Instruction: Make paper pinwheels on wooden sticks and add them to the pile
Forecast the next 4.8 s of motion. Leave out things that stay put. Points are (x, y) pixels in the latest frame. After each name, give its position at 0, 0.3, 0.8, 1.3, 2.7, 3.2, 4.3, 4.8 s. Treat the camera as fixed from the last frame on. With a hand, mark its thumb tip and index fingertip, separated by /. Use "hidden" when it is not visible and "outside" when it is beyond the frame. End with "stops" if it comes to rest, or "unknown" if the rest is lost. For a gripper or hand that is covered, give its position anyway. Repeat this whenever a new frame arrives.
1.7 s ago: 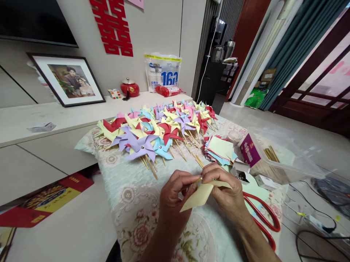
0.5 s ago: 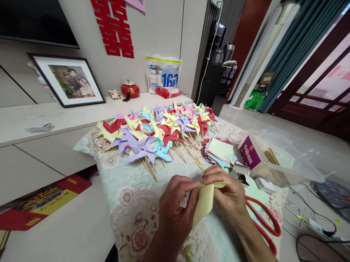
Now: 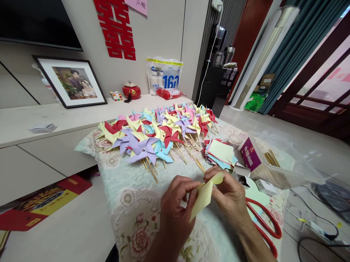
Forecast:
yellow paper pinwheel on a wooden stick: (206, 192) (206, 195) (207, 181) (204, 179) (194, 171) (196, 172) (190, 166) (182, 164)
left hand: (196, 190)/(203, 187) (195, 191)/(203, 188) (197, 201)/(206, 190) (208, 181)/(202, 188) (198, 171)/(196, 176) (198, 172)/(197, 175) (192, 168)/(190, 169) (186, 165)/(182, 164)
right hand: (206, 184)/(207, 182) (206, 185)/(205, 184) (204, 181)/(205, 183) (204, 180)/(201, 177) (206, 177)/(204, 163) (208, 176)/(208, 161) (208, 178)/(204, 179) (190, 188)/(194, 195)

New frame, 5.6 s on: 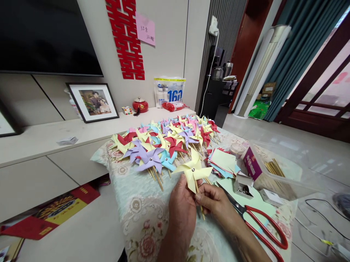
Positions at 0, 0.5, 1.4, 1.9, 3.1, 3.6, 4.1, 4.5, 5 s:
yellow paper pinwheel on a wooden stick: (193, 170) (191, 171) (190, 172) (189, 173) (191, 180) (192, 181) (194, 182) (188, 180) (186, 179)
left hand: (188, 173)/(193, 173) (189, 174)/(191, 174) (198, 180)/(192, 173) (188, 176)/(186, 174) (195, 179)/(192, 179) (195, 180)/(193, 180) (198, 181)/(196, 184) (190, 178)/(190, 178) (187, 177)/(185, 179)
right hand: (193, 194)/(199, 203) (192, 195)/(199, 203) (190, 198)/(198, 205) (193, 197)/(200, 205) (202, 189)/(201, 185) (200, 189)/(200, 187) (203, 188)/(200, 189) (203, 188)/(203, 176) (196, 202)/(199, 208)

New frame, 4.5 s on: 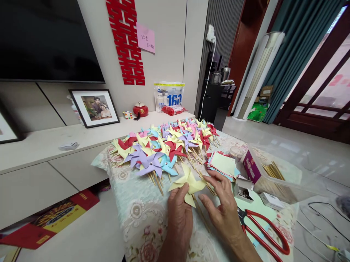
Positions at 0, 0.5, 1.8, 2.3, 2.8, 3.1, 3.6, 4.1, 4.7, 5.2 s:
yellow paper pinwheel on a wooden stick: (188, 184) (186, 183) (190, 168) (175, 154) (171, 156) stops
left hand: (190, 182)/(190, 182) (187, 182)/(185, 183) (181, 182)/(184, 178) unknown
right hand: (203, 192)/(202, 180) (196, 207)/(199, 213) (198, 200)/(201, 205) (189, 178)/(187, 181) (182, 178)/(181, 183) (182, 180)/(181, 183) (198, 173)/(197, 176) (212, 184)/(210, 185) (212, 183)/(210, 183) (265, 162)/(265, 165)

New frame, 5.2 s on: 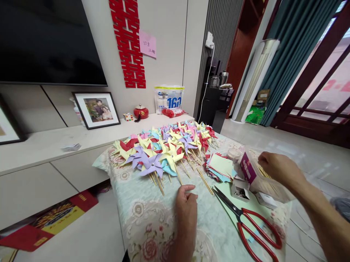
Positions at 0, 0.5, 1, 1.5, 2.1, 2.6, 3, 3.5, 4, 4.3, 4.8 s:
pale green paper square: (221, 165) (221, 165) (218, 163) (217, 164) (216, 164) (217, 163) (219, 159) (222, 154) (203, 188) (195, 227) (200, 226)
left hand: (194, 196)/(193, 188) (195, 196)/(195, 189) (195, 196)/(195, 189) (195, 196)/(195, 189) (196, 196)/(196, 189) (195, 195)/(196, 189) (195, 194)/(195, 189) (195, 195)/(195, 189) (186, 197)/(184, 187) (171, 237)/(179, 204) (191, 250)/(198, 233)
right hand: (260, 162)/(259, 166) (244, 155)/(240, 155) (223, 173)/(219, 164) (223, 169)/(222, 170) (223, 170)/(221, 168) (224, 169)/(220, 166) (229, 168)/(218, 159) (233, 163)/(222, 152) (222, 196)/(202, 178) (213, 231)/(195, 211) (214, 213)/(212, 199)

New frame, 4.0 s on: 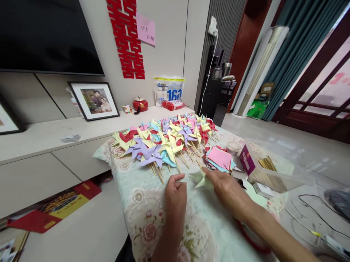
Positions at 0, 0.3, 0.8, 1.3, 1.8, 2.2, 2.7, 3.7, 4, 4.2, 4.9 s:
pale green paper square: (201, 178) (193, 214) (198, 213) (198, 212) (195, 216) (193, 219) (192, 224) (188, 219) (187, 217) (187, 217) (184, 216)
left hand: (185, 187)/(183, 177) (170, 222)/(178, 193) (189, 234)/(196, 219) (189, 229)/(194, 232) (182, 231)/(190, 231) (186, 238)/(190, 225) (173, 236)/(182, 235) (178, 225)/(180, 217) (176, 223)/(178, 215) (175, 222)/(176, 215) (182, 236)/(191, 229)
right hand: (221, 185)/(201, 168) (210, 217)/(194, 199) (212, 201)/(210, 188) (212, 206)/(208, 192) (201, 247)/(198, 205) (203, 225)/(194, 213) (206, 226)/(197, 202) (200, 218)/(195, 196) (198, 216)/(193, 197) (197, 218)/(192, 198) (198, 222)/(191, 223)

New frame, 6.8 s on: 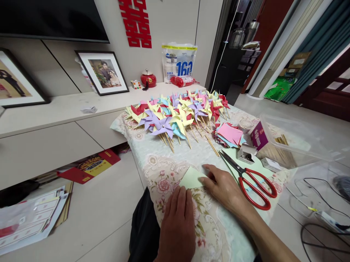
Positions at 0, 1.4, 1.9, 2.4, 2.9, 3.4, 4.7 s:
left hand: (184, 209)/(190, 193) (190, 183)/(194, 183) (185, 186)/(186, 176) (186, 186)/(192, 184) (190, 196)/(193, 186) (192, 202)/(195, 192) (187, 203)/(190, 186)
right hand: (204, 177)/(202, 167) (198, 184)/(195, 185) (198, 180)/(200, 186) (197, 180)/(194, 171) (200, 184)/(192, 175) (206, 199)/(193, 188) (193, 177)/(193, 172)

